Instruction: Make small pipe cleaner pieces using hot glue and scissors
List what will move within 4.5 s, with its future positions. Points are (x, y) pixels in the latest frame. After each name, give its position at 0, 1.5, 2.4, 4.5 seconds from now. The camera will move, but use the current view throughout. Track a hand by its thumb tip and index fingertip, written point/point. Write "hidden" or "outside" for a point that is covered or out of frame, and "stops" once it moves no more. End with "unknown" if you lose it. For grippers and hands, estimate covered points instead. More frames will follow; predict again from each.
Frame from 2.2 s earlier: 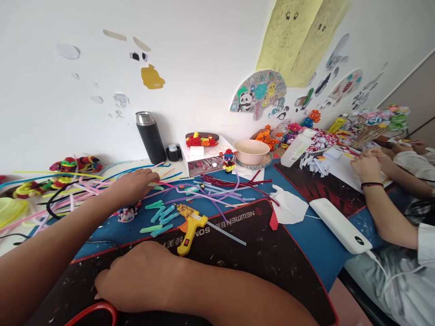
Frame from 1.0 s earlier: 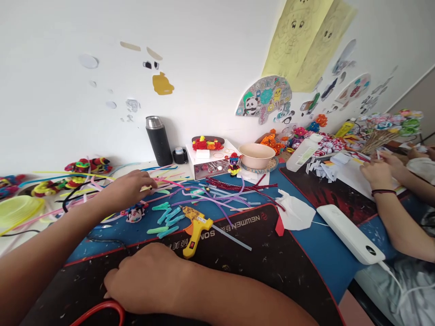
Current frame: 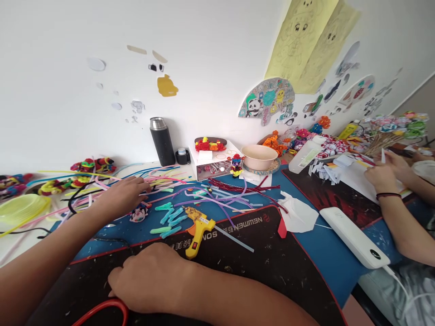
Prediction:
long yellow pipe cleaner: (49, 203) (66, 236) (66, 236) (101, 199)
black pipe cleaner: (73, 196) hidden (82, 216) hidden
left hand: (145, 194)/(150, 194) (128, 174)/(129, 176) (84, 197)/(80, 201) (108, 205)/(110, 212)

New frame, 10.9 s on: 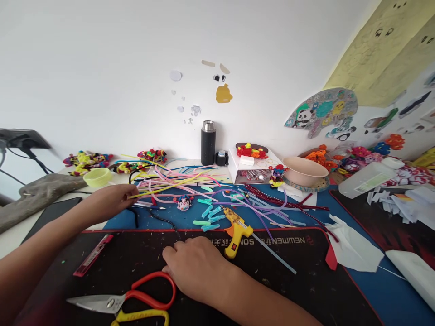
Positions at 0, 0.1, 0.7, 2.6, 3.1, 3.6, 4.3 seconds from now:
pink pipe cleaner: hidden hidden hidden (138, 143) (137, 141) (136, 138) (176, 160)
left hand: (137, 198)/(135, 199) (135, 193)/(134, 193) (135, 185)/(133, 182) (131, 137)/(127, 136) unknown

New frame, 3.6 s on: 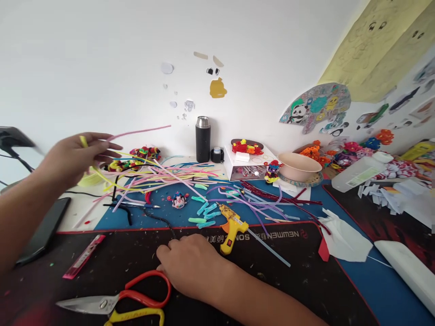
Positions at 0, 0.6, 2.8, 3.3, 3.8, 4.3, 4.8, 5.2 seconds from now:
pink pipe cleaner: (126, 134) (168, 157) (183, 206) (181, 215) (171, 237) (171, 254) (166, 259) (166, 268)
left hand: (109, 143)/(114, 139) (155, 163)/(152, 165) unknown
right hand: (158, 267)/(166, 260) (152, 270)/(162, 261) (208, 177)/(195, 195) (198, 186)/(189, 211) (171, 212)/(180, 237) (163, 223)/(178, 248) (159, 228)/(171, 253) (179, 202)/(179, 215)

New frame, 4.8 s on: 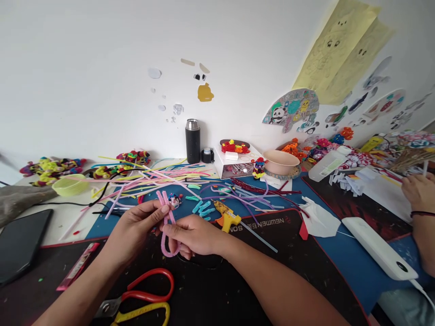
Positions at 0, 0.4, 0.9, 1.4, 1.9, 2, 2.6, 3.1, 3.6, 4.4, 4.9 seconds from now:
pink pipe cleaner: (169, 254) (169, 262) (178, 268) (180, 271) (180, 271) (180, 271) (186, 265) (175, 245) (187, 210) (190, 203) (190, 204)
left hand: (170, 208)/(170, 213) (176, 216)/(167, 226) (187, 229)/(182, 232) (189, 232)/(179, 239) (187, 233)/(180, 239) (188, 233)/(180, 239) (192, 230)/(181, 237) (183, 215)/(188, 227) (182, 215)/(177, 233) (177, 223)/(179, 216) (181, 224)/(180, 213)
right hand: (160, 226)/(172, 250) (177, 200)/(177, 213) (173, 209)/(175, 217) (169, 211)/(173, 218) (171, 211)/(174, 218) (171, 211)/(173, 218) (171, 211)/(175, 215) (182, 196)/(187, 204) (195, 186)/(198, 195) (206, 177)/(209, 188) (205, 178)/(208, 189)

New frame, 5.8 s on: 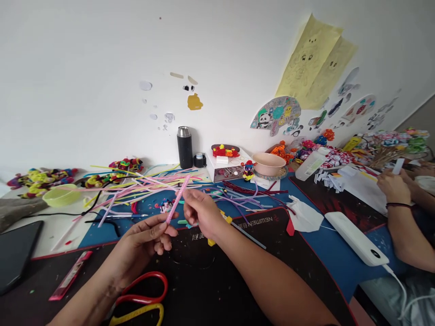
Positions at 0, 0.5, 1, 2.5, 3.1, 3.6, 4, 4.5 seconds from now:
pink pipe cleaner: (177, 202) (179, 199) (182, 197) (173, 244) (168, 232) (166, 229) (159, 213) (168, 214)
left hand: (172, 227)/(171, 221) (176, 225)/(176, 222) (176, 220)/(179, 232) (163, 218)/(164, 223) (152, 212)/(155, 212) (159, 222)/(160, 220) (150, 211)/(147, 207) (160, 220)/(159, 215)
right hand: (184, 190)/(178, 196) (170, 203)/(168, 211) (173, 201)/(167, 209) (157, 221)/(158, 241) (157, 222)/(166, 243) (159, 222)/(168, 241) (164, 213)/(161, 222) (160, 216)/(161, 217)

